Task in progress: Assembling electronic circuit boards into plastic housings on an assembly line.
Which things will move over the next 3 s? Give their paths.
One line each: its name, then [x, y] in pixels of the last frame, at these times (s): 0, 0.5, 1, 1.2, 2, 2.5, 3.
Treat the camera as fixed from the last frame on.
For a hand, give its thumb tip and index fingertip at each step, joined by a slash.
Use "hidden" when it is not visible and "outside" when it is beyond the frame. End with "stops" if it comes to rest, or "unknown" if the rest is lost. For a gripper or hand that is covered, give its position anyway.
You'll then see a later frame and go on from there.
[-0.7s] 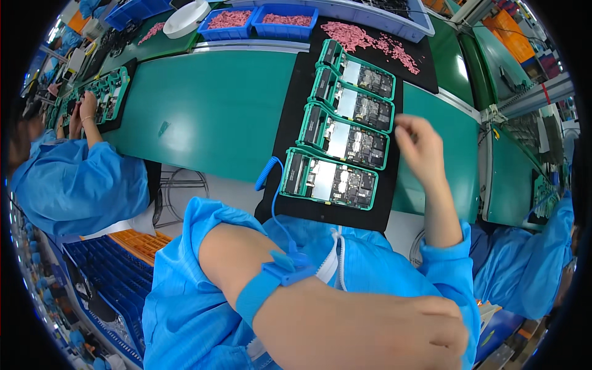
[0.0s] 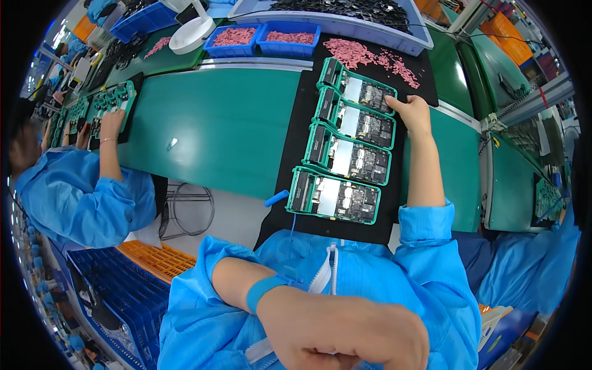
black tray with four green housings: [345, 146] [379, 157] [476, 175] [473, 168] [486, 179] outside outside
black tray with four green housings: [111, 107] [111, 107] [111, 107] [111, 107] [190, 124] [165, 185] [243, 131]
left hand: outside outside/[420, 364] [452, 308]/[444, 307] [419, 262]/[419, 268] [151, 119]/[150, 113] [127, 179]/[119, 182] [177, 120]/[170, 118]
right hand: [385, 99]/[406, 98] [437, 130]/[444, 126] [515, 191]/[516, 197] [511, 191]/[510, 197] [522, 188]/[528, 188] unknown

